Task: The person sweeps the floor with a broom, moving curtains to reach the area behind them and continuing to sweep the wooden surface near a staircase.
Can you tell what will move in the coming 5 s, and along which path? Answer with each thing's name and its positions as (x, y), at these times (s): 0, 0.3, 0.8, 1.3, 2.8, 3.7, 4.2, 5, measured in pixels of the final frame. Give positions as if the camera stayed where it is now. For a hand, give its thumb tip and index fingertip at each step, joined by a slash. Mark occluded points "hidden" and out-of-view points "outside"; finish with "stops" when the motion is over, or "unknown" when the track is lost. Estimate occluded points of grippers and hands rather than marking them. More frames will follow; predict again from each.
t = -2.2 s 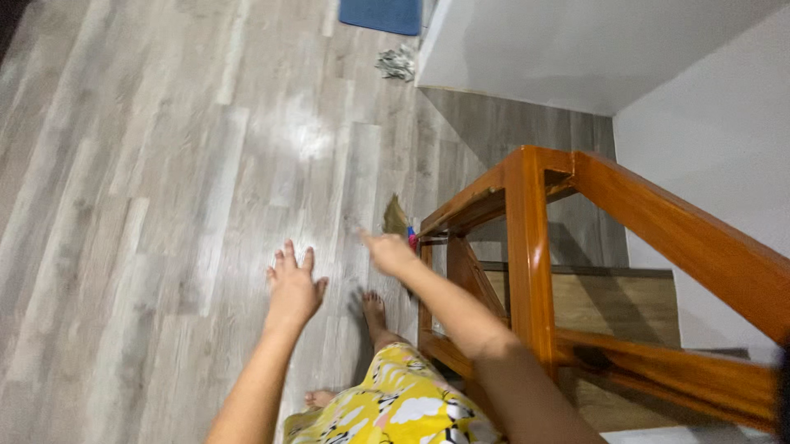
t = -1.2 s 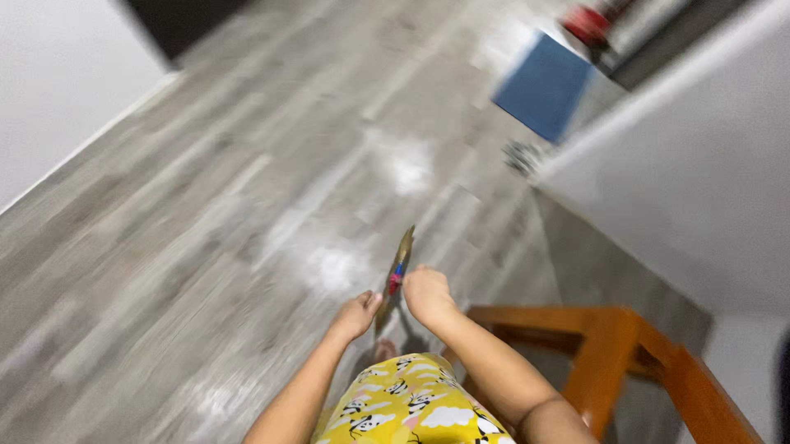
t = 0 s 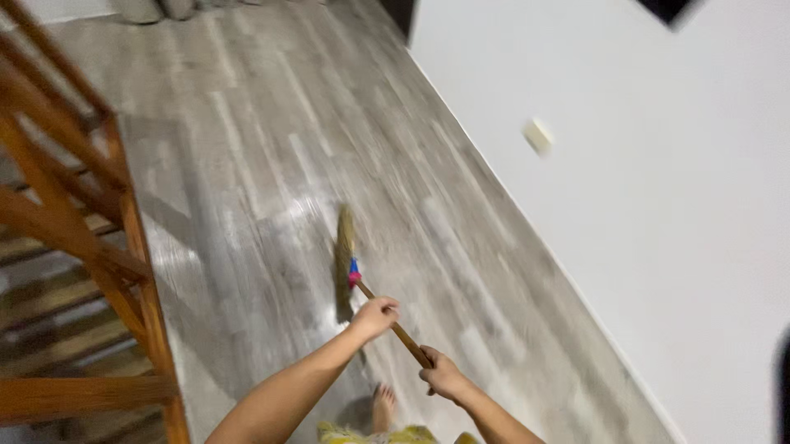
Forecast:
grass broom with wooden handle: (357, 280) (322, 215) (238, 150) (177, 76) outside outside outside outside
beige curtain panel: (154, 10) (154, 10) (154, 10) (154, 10) (154, 10) outside outside outside
left hand: (396, 313)/(396, 305) (352, 244)/(351, 239) (266, 149)/(265, 147) (217, 64)/(220, 72) outside outside outside outside
right hand: (422, 373)/(420, 348) (381, 260)/(381, 252) (295, 159)/(298, 161) (216, 56)/(217, 61) outside outside outside outside

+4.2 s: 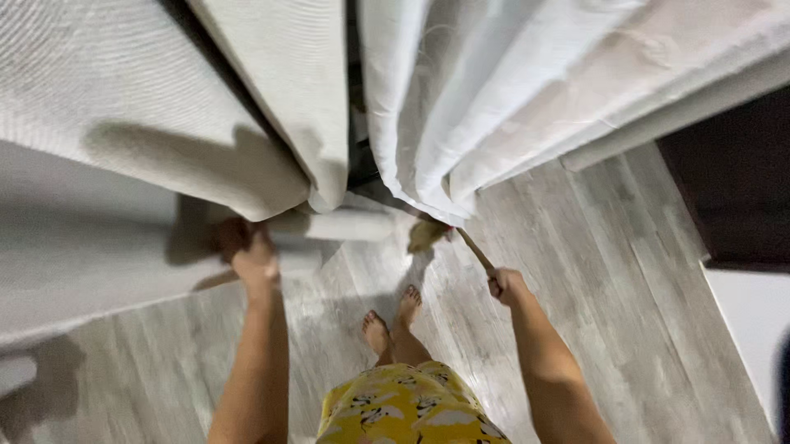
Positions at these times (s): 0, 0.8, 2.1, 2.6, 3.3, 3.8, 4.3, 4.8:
grass broom with wooden handle: (452, 228) (472, 214) (465, 198) (512, 175) (534, 157) (522, 135) (554, 205) (585, 192)
beige curtain panel: (222, 123) (280, 212) hidden hidden hidden hidden hidden hidden
white sheer leaf-patterned curtain: (518, 92) (411, 71) (276, 140) (301, 134) (339, 91) (355, 62) (386, 15) (386, 15)
beige curtain panel: (685, 111) (685, 111) (685, 111) (685, 111) (685, 111) (685, 111) (721, 49) outside
left hand: (250, 222)/(236, 219) (509, 156)/(479, 113) (363, 129)/(353, 131) (418, 123)/(413, 124) (475, 88)/(475, 93) (510, 96)/(505, 92) (731, 103)/(693, 70) outside
right hand: (484, 268)/(488, 273) (499, 269)/(501, 277) (511, 236)/(517, 239) (558, 218)/(558, 222) (556, 209)/(559, 213) (554, 196)/(549, 196) (557, 237)/(552, 237) (582, 256)/(577, 259)

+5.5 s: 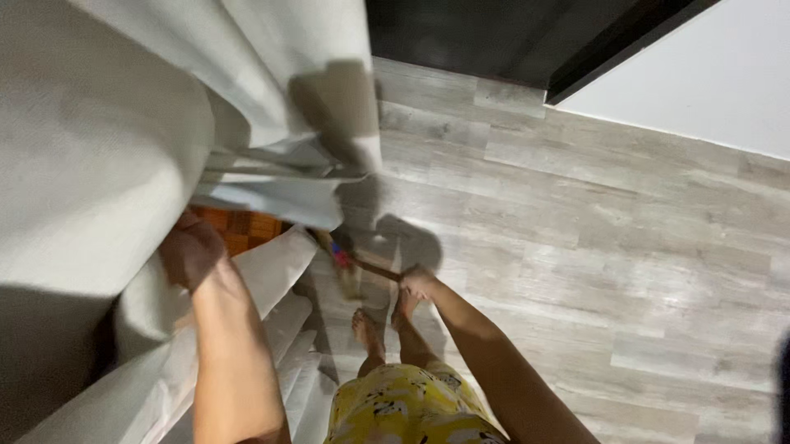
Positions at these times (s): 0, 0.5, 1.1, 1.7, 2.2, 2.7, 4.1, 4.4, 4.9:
grass broom with wooden handle: (344, 259) (444, 222) (398, 181) (406, 161) (394, 160) (464, 134) (567, 88) (607, 146) (613, 102)
beige curtain panel: (160, 148) (199, 141) (199, 131) (163, 102) (208, 112) (355, 87) stops
left hand: (135, 213)/(146, 193) (179, 223)/(183, 202) (425, 149)/(420, 133) (298, 137)/(262, 106) (368, 153)/(340, 125) (414, 128)/(399, 110) (511, 84)/(513, 71) (554, 91)/(556, 79) (608, 113)/(608, 103)
right hand: (399, 286)/(399, 288) (505, 280)/(505, 289) (440, 258)/(438, 249) (453, 215)/(451, 223) (424, 240)/(424, 238) (510, 198)/(510, 203) (566, 151)/(561, 157) (598, 211)/(588, 219) (589, 174)/(582, 175)

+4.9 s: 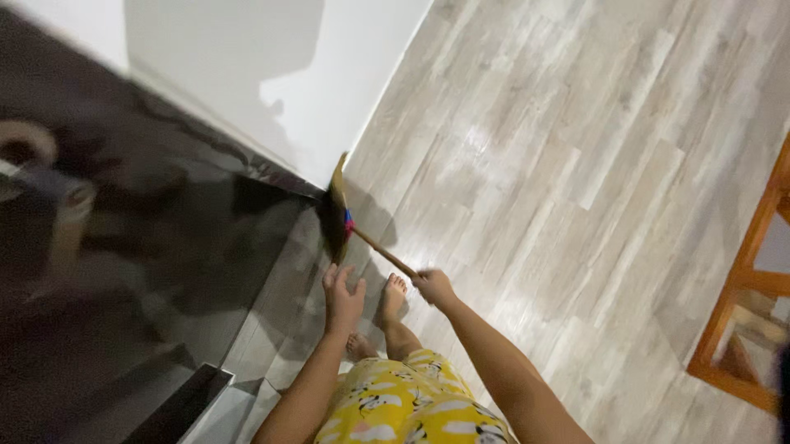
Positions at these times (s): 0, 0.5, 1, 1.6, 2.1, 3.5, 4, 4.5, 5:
grass broom with wooden handle: (351, 227) (468, 152) (498, 195) (452, 386) (418, 423) outside (608, 297) (640, 387) (664, 394)
left hand: (364, 280)/(353, 267) (393, 250)/(387, 236) (458, 279)/(455, 282) (389, 375)/(380, 382) (396, 404)/(389, 402) (485, 438)/(487, 438) (562, 286)/(560, 292) (572, 375)/(568, 374) (633, 372)/(633, 377)
right hand: (414, 280)/(413, 278) (487, 219)/(488, 215) (475, 305)/(486, 298) (411, 414)/(414, 404) (396, 425)/(399, 418) (509, 443)/(512, 434) (562, 422)/(565, 411) (629, 421)/(629, 411) (665, 429)/(664, 420)

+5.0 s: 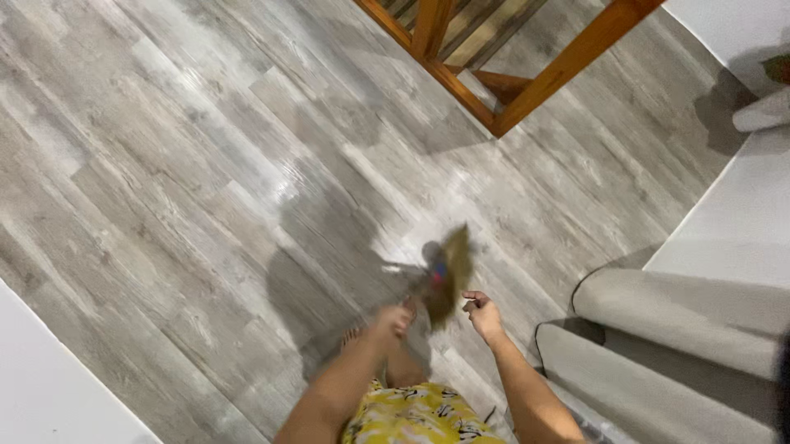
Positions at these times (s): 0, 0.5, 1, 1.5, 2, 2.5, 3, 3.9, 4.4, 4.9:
grass broom with wooden handle: (436, 281) (319, 195) (470, 266) (465, 89) (325, 81) (340, 58) (406, 24) (174, 3) (180, 44) (290, 171)
left hand: (402, 308)/(405, 312) (339, 251)/(340, 255) (432, 291)/(434, 299) (446, 122)/(448, 127) (309, 131)/(314, 133) (382, 137)/(385, 143) (406, 34)/(407, 34) (206, 39)/(216, 43) (278, 78)/(285, 89) (310, 130)/(308, 122)
right hand: (467, 300)/(463, 290) (453, 256)/(445, 248) (487, 253)/(482, 248) (489, 175)/(483, 171) (443, 98)/(437, 97) (415, 52)/(409, 55) (416, 21)/(410, 24) outside outside (230, 16)/(230, 28)

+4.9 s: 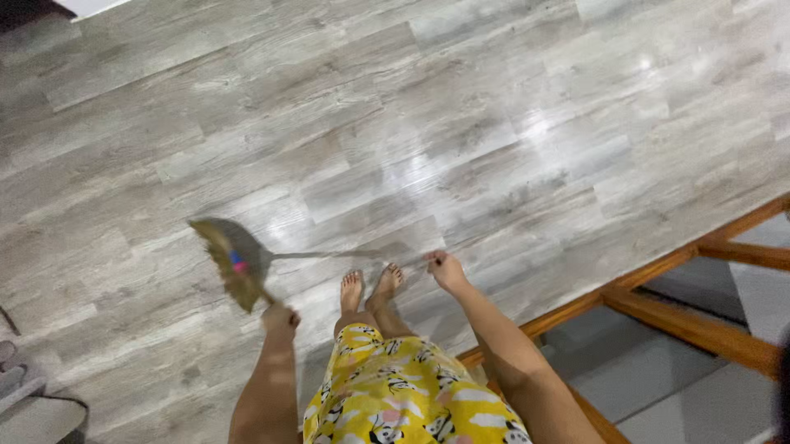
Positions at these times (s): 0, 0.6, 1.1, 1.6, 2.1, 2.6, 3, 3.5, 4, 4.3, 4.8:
grass broom with wooden handle: (241, 268) (467, 156) (376, 127) (243, 138) (453, 53) (364, 32) (165, 70) outside outside outside outside
left hand: (282, 299)/(287, 302) (468, 195)/(469, 196) (315, 216)/(321, 212) (280, 170)/(284, 181) (457, 112)/(462, 123) (336, 143)/(335, 146) (208, 115)/(216, 122) (360, 48)/(365, 52) (247, 63)/(255, 68) (183, 29)/(190, 36) outside
right hand: (430, 263)/(426, 255) (469, 257)/(466, 251) (435, 198)/(430, 195) (414, 138)/(407, 135) (485, 123)/(478, 120) (455, 92)/(450, 91) (386, 57)/(382, 58) (384, 38)/(380, 37) (374, 18)/(371, 18) outside outside

